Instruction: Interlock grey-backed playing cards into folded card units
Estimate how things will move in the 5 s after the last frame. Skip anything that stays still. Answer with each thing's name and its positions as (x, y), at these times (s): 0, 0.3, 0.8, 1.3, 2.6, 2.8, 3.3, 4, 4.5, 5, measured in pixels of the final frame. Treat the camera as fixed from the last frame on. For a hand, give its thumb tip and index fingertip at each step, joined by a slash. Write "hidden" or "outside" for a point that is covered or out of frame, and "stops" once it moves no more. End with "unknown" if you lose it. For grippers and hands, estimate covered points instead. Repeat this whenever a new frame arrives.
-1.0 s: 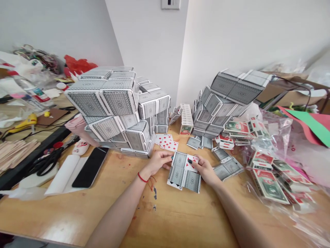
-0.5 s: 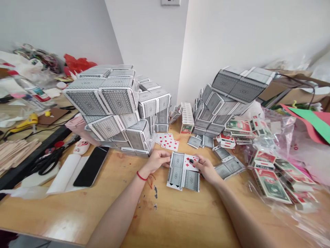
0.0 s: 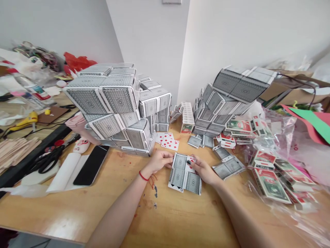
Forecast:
interlocked grey-backed card unit: (185, 175) (184, 175) (182, 176) (177, 179) (180, 179) (181, 178) (182, 175) (181, 170) (178, 159) (176, 158)
red diamond playing card: (190, 165) (190, 165) (188, 165) (184, 167) (184, 164) (184, 163) hidden hidden hidden hidden
red diamond playing card: (171, 144) (171, 144) (171, 144) (171, 144) (171, 144) (171, 144) (171, 144) (173, 145) (193, 148) (193, 170)
left hand: (177, 161)/(176, 161) (177, 161)/(176, 161) (177, 160)/(181, 154) (177, 156)/(177, 159) (183, 169)/(183, 157) (184, 169)/(184, 159) (182, 160)/(179, 155) (174, 156)/(174, 146) (167, 149)/(165, 140) (166, 149)/(164, 144)
right hand: (189, 162)/(191, 166) (188, 163)/(189, 165) (187, 164)/(188, 166) (188, 165)/(187, 167) (183, 161)/(184, 167) (183, 161)/(186, 169) (191, 154)/(188, 161) (178, 151)/(179, 140) (197, 154)/(197, 155) (195, 176)/(190, 179)

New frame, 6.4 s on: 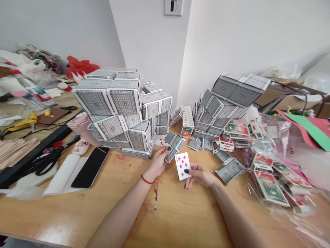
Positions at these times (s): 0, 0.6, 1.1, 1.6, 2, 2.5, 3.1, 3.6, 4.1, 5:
right hand: (187, 173)/(184, 173) (187, 169)/(184, 174) (185, 166)/(183, 172) (182, 169)/(182, 173) (185, 166)/(183, 168) stops

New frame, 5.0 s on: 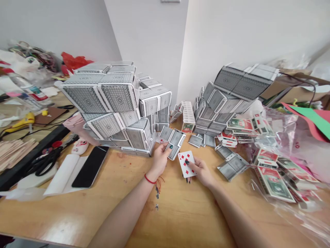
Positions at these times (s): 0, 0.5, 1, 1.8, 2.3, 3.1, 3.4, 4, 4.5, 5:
interlocked grey-backed card unit: (173, 141) (174, 141) (173, 141) (177, 142) (179, 143) stops
red diamond playing card: (187, 164) (187, 164) (187, 164) (185, 167) (185, 168) (185, 169) stops
left hand: (173, 148)/(172, 143) (173, 148)/(172, 143) (172, 148)/(172, 143) (175, 149)/(175, 145) (179, 154)/(176, 147) (179, 154)/(176, 147) stops
right hand: (186, 162)/(187, 167) (186, 163)/(186, 166) (187, 163)/(186, 166) (184, 164)/(184, 168) (183, 167)/(186, 172) (182, 163)/(183, 168) (183, 165)/(183, 170) stops

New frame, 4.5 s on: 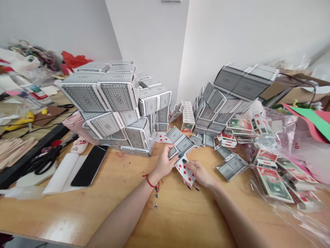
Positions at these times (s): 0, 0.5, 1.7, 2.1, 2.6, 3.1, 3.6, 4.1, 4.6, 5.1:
red diamond playing card: (186, 171) (185, 171) (184, 166) (184, 165) (183, 167) (183, 166) (183, 162) (184, 163) (185, 163) hidden
left hand: (179, 156)/(175, 148) (179, 156)/(176, 149) (175, 153)/(174, 147) (175, 153)/(174, 148) (177, 157)/(177, 150) (176, 158)/(176, 151) (175, 155)/(175, 148) (176, 156)/(176, 150) (182, 160)/(181, 152) (186, 170)/(182, 150)
right hand: (183, 163)/(183, 172) (183, 162)/(182, 171) (184, 167)/(182, 165) (182, 163)/(184, 167) (182, 164)/(182, 165) (181, 163)/(183, 168) stops

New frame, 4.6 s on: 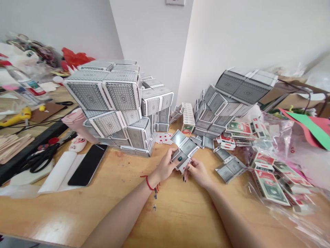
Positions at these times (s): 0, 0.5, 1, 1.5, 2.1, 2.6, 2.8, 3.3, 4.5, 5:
interlocked grey-backed card unit: (184, 149) (185, 149) (186, 149) (186, 150) (186, 151) (184, 148) (183, 147) (183, 149) (186, 160) (186, 158)
left hand: (182, 162)/(181, 153) (185, 171)/(182, 152) (184, 170)/(181, 152) (183, 166)/(180, 154) (180, 167)/(183, 160) (186, 165)/(183, 157) (185, 164)/(183, 156) (183, 164)/(182, 160) (184, 170)/(181, 168) (185, 168)/(181, 168)
right hand: (185, 165)/(184, 168) (184, 163)/(184, 167) (185, 164)/(185, 166) (184, 161)/(186, 166) (185, 162)/(185, 171) (188, 156)/(188, 165) (186, 156)/(186, 164) (183, 159)/(184, 168) (173, 140)/(173, 144) (176, 140)/(176, 141)

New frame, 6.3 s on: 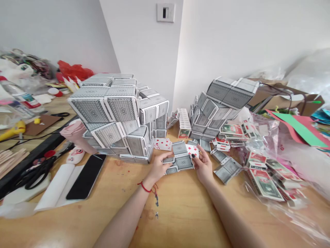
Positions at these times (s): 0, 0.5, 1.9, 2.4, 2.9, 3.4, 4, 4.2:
interlocked grey-backed card unit: (178, 158) (177, 159) (177, 162) (176, 166) stops
red diamond playing card: (192, 151) (193, 147) (194, 153) (195, 155) (191, 155) (187, 156) stops
left hand: (173, 164)/(173, 153) (170, 164)/(173, 152) (168, 166)/(173, 153) (171, 158)/(172, 157) (174, 160)/(170, 159) stops
right hand: (194, 156)/(197, 146) (198, 153)/(202, 144) (199, 156)/(196, 149) (197, 154)/(198, 158) (194, 153)/(195, 157) (187, 154)/(189, 159) stops

